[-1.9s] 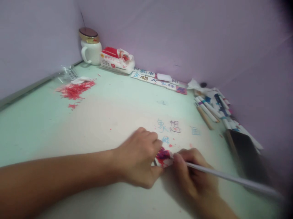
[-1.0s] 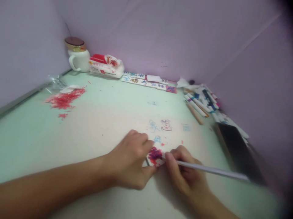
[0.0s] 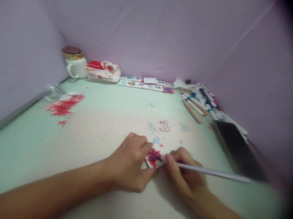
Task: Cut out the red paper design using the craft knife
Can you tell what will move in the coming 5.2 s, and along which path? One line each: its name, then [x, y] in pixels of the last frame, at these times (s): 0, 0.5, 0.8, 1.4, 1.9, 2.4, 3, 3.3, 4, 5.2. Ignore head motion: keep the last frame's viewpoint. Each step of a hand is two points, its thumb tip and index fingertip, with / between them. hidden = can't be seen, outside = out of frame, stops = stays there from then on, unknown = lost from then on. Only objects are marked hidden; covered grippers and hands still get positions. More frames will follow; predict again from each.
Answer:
silver craft knife: [206, 171] [205, 170] [202, 169] [203, 175] [204, 170] [202, 167] [198, 158] [192, 150] [190, 149] [230, 150]
small paper card with red and purple design: [154, 158] [155, 158] [155, 158] [155, 158] [155, 158] [155, 159] [155, 158] [155, 159] [154, 159] [165, 155]
left hand: [155, 165]/[153, 156] [153, 167]/[151, 159] [153, 166]/[151, 158] [154, 166]/[150, 159] [152, 166]/[151, 158] [152, 167]/[151, 160] [153, 167]/[152, 161] [152, 168]/[152, 161] [152, 168]/[153, 160] [155, 163]/[164, 155]
right hand: [168, 157]/[171, 170] [167, 156]/[169, 169] [165, 156]/[168, 168] [166, 159]/[169, 172] [166, 160]/[168, 170] [167, 161]/[170, 170] [166, 157]/[168, 164] [166, 152]/[167, 158] [166, 151]/[166, 156] [197, 142]/[198, 148]

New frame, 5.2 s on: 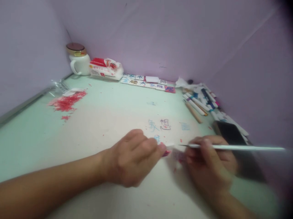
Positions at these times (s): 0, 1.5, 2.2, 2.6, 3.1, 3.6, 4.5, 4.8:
silver craft knife: [229, 148] [205, 159] [201, 160] [201, 163] [205, 163] [201, 164] [201, 162] [201, 161]
small paper card with red and purple design: [165, 151] [156, 155] stops
left hand: [155, 159]/[163, 151] [153, 165]/[148, 156] stops
right hand: [196, 140]/[198, 146] [168, 151]/[168, 160] [165, 153]/[165, 161] [165, 153]/[166, 163] [167, 154]/[166, 161] [164, 154]/[164, 162] [166, 154]/[167, 165] [166, 152]/[168, 165]

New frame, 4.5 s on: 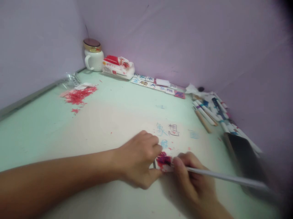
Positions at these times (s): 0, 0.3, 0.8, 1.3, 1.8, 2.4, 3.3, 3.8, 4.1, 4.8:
silver craft knife: [217, 175] [216, 174] [215, 157] [223, 158] [218, 164] [214, 162] [210, 159] [207, 154] [203, 152] [211, 152]
left hand: [160, 170]/[155, 161] [160, 169]/[154, 162] [161, 172]/[163, 154] [164, 166]/[166, 147] [159, 169]/[161, 159] [159, 170]/[159, 161] [158, 169]/[159, 161] [159, 170]/[161, 160] [160, 170]/[161, 160] [153, 171]/[170, 157]
right hand: [176, 161]/[177, 173] [176, 159]/[177, 172] [185, 145]/[185, 162] [193, 145]/[191, 159] [183, 153]/[180, 164] [179, 154]/[178, 165] [176, 151]/[176, 164] [176, 148]/[180, 164] [175, 146]/[180, 162] [188, 145]/[186, 158]

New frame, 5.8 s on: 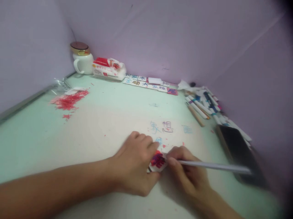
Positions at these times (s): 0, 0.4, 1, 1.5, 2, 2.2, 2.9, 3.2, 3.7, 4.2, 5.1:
silver craft knife: [207, 165] [205, 163] [197, 153] [198, 148] [198, 157] [199, 155] [195, 155] [197, 156] [193, 153] [196, 155] [200, 150]
left hand: [157, 170]/[156, 158] [157, 170]/[157, 156] [157, 170]/[157, 154] [159, 178]/[148, 154] [155, 174]/[151, 156] stops
right hand: [169, 158]/[169, 166] [169, 157]/[171, 168] [170, 146]/[174, 162] [178, 143]/[179, 158] [170, 149]/[174, 164] [173, 150]/[174, 164] [166, 150]/[169, 165] [167, 151]/[170, 165] [162, 150]/[165, 164] [170, 149]/[173, 166] [174, 147]/[175, 163]

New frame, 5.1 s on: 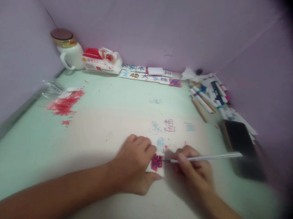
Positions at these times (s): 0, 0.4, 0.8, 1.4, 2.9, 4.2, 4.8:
silver craft knife: [203, 158] [198, 161] [193, 160] [198, 160] [193, 159] [210, 164] [207, 172]
small paper card with red and purple design: [156, 163] [156, 163] [156, 163] [156, 163] [156, 163] [160, 159] [160, 159]
right hand: [176, 154]/[177, 167] [170, 156]/[172, 169] [165, 156]/[168, 168] [171, 155]/[173, 169] [167, 157]/[170, 168] [176, 157]/[176, 164] [171, 161]/[171, 167]

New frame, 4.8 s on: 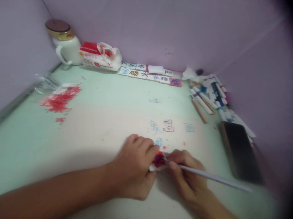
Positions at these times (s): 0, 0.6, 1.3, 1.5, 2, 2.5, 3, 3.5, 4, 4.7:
silver craft knife: [207, 175] [212, 178] [214, 173] [214, 177] [203, 160] [208, 168] [209, 169] [208, 176] [214, 166] [213, 150]
left hand: [153, 170]/[159, 156] [153, 169]/[160, 154] [153, 169]/[160, 154] [153, 169]/[159, 154] [153, 169]/[160, 155] [151, 170]/[160, 154] [152, 170]/[160, 154] [152, 170]/[160, 154] [152, 169]/[160, 153] [159, 174]/[158, 152]
right hand: [170, 163]/[170, 169] [173, 165]/[172, 171] [176, 161]/[178, 175] [173, 161]/[173, 170] [173, 154]/[176, 169] [173, 158]/[173, 168] [174, 161]/[177, 174] [170, 162]/[170, 169] [181, 156]/[181, 169] [198, 142]/[191, 152]

